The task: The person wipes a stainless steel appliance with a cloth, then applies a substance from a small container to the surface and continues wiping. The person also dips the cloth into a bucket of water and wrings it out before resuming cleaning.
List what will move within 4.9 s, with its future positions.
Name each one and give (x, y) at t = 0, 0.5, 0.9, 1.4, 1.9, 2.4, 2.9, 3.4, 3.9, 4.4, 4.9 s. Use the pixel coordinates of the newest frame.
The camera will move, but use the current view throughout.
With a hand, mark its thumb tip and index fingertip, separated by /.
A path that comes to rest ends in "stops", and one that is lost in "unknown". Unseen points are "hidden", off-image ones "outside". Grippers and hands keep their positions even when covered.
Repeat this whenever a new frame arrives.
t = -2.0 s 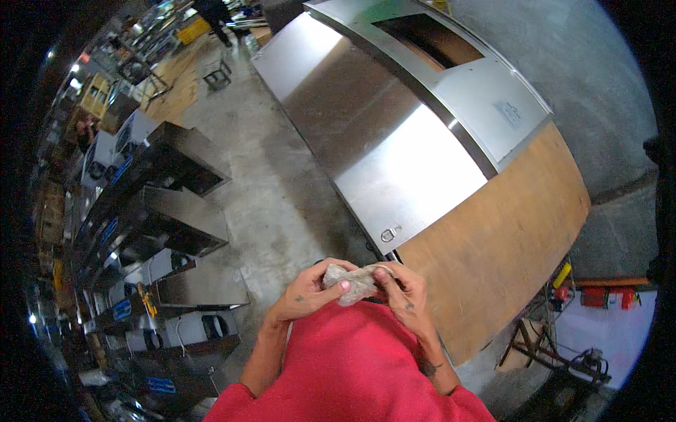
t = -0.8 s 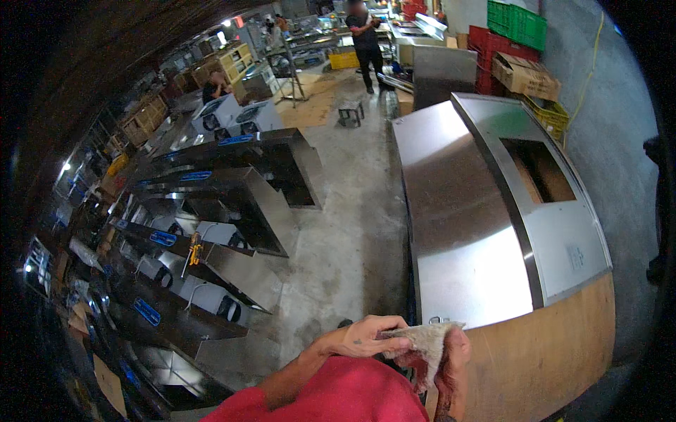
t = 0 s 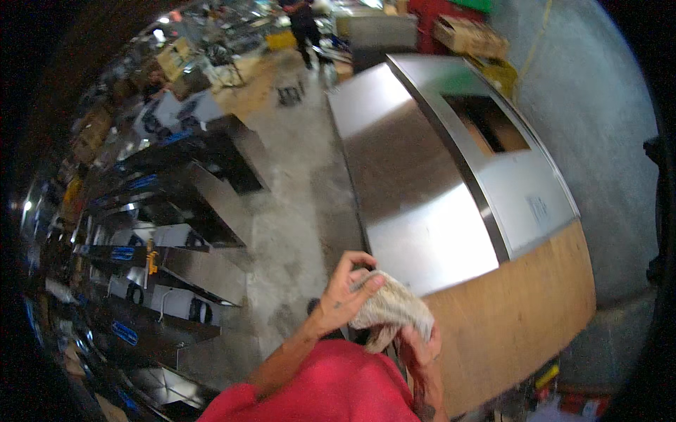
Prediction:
beige cleaning cloth: (391, 308) (422, 307) (408, 285) (407, 283) (406, 285) (404, 334) (395, 304) (395, 297) (394, 290) (386, 320) (330, 281)
left hand: (382, 278)/(383, 269) (361, 322)/(368, 316) (296, 334)/(298, 329) (319, 312)/(321, 306) (379, 287)/(386, 278) (382, 284)/(389, 279) (354, 297)/(366, 291) (346, 315)/(357, 309) (338, 312)/(348, 307) (333, 317)/(341, 311) (321, 281)/(330, 268)
right hand: (405, 327)/(406, 307) (414, 315)/(423, 306) (410, 304)/(411, 288) (413, 296)/(410, 281) (409, 299)/(410, 282) (402, 349)/(407, 331) (392, 321)/(397, 298) (398, 302)/(397, 288) (399, 300)/(397, 288) (388, 330)/(391, 316) (332, 281)/(333, 271)

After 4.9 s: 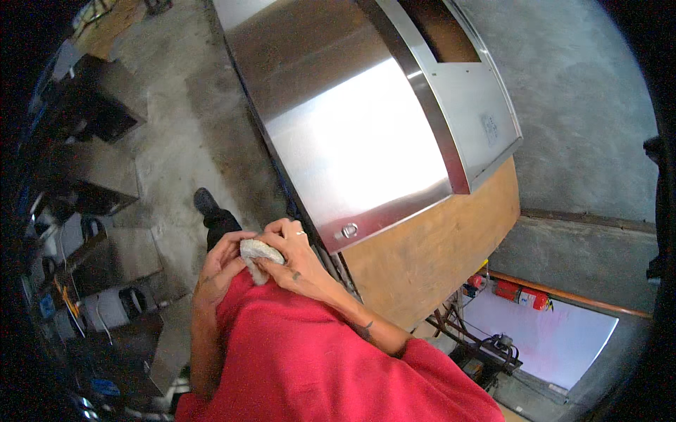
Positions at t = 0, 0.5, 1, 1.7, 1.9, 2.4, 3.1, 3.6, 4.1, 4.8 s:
beige cleaning cloth: (259, 256) (134, 103) outside outside outside outside outside (234, 0) outside outside
left hand: (247, 259)/(250, 233) (127, 85)/(129, 78) (185, 11)/(190, 10) (203, 2)/(215, 23) outside/(222, 12) outside/(214, 2) outside outside outside outside
right hand: (263, 258)/(258, 242) (142, 103)/(146, 113) outside outside outside outside outside (230, 8)/outside (230, 3)/outside outside

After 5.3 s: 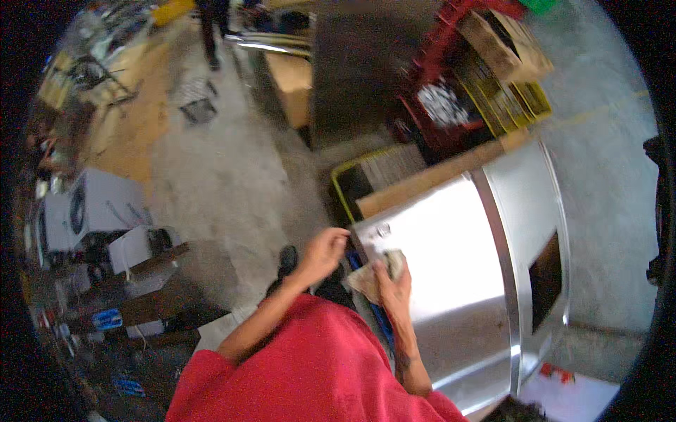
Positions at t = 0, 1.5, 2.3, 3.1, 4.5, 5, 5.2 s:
beige cleaning cloth: (378, 273) (367, 256) (377, 254) (477, 249) (483, 167) (482, 166) (523, 190)
left hand: (344, 240)/(345, 234) (305, 266)/(312, 258) (307, 258)/(313, 251) (483, 232)/(480, 225) (404, 196)/(407, 189) (393, 196)/(399, 188) (403, 194)/(408, 185)
right hand: (377, 263)/(384, 255) (373, 270)/(371, 258) (375, 264)/(380, 252) (493, 257)/(487, 243) (487, 180)/(487, 169) (486, 181)/(486, 169) (518, 196)/(519, 188)

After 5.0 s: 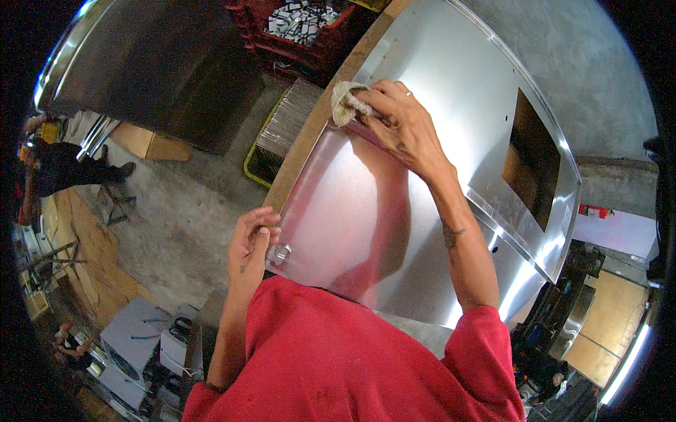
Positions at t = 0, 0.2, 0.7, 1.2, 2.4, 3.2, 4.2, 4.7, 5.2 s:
beige cleaning cloth: (348, 103) (434, 108) (356, 273) (414, 200) (365, 109) (376, 62) (422, 6) (425, 10) (395, 38)
left hand: (265, 228)/(267, 209) (268, 228)/(269, 207) (338, 248)/(336, 228) (368, 224)/(378, 213) (301, 233)/(309, 217) (323, 55)/(330, 44) (368, 23)/(366, 12) (369, 28)/(370, 18) (363, 34)/(362, 19)
right hand: (368, 120)/(357, 102) (429, 126)/(426, 108) (356, 288)/(333, 263) (403, 195)/(407, 179) (374, 134)/(360, 116) (384, 81)/(382, 67) (420, 16)/(421, 9) (425, 18)/(425, 11) (399, 52)/(401, 41)

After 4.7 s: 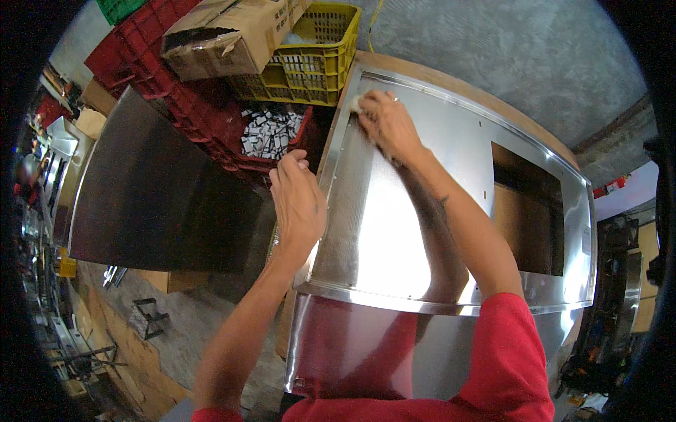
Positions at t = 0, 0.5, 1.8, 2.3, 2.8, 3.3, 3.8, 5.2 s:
beige cleaning cloth: (358, 105) (335, 164) (351, 148) (327, 190) (345, 161) (361, 81) (369, 64) (359, 63)
right hand: (361, 114)/(359, 105) (344, 178)/(342, 163) (352, 155)/(351, 144) (336, 207)/(331, 193) (352, 161)/(348, 149) (362, 87)/(363, 79) (362, 60)/(362, 48) (357, 69)/(358, 57)

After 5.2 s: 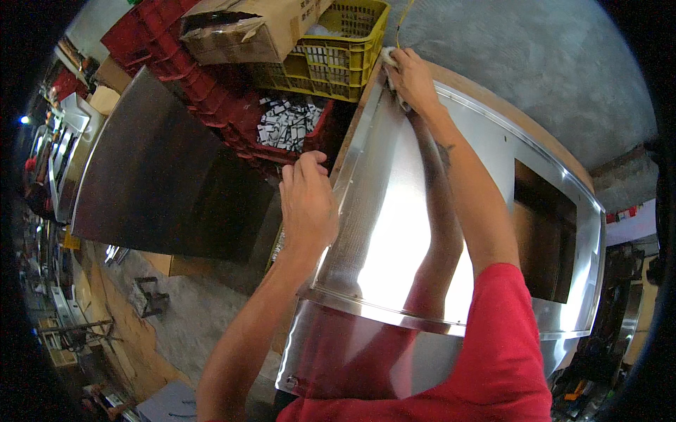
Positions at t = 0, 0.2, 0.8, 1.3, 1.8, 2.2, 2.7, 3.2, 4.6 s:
beige cleaning cloth: (390, 61) (390, 59) (389, 60) (409, 59) (382, 53) (370, 47) (380, 49) (372, 50) (390, 52)
right hand: (388, 67)/(390, 54) (389, 63)/(389, 49) (389, 66)/(391, 51) (403, 58)/(414, 48) (384, 68)/(384, 47) (379, 58)/(374, 40) (382, 61)/(383, 41) (382, 60)/(375, 40) (386, 58)/(391, 40)

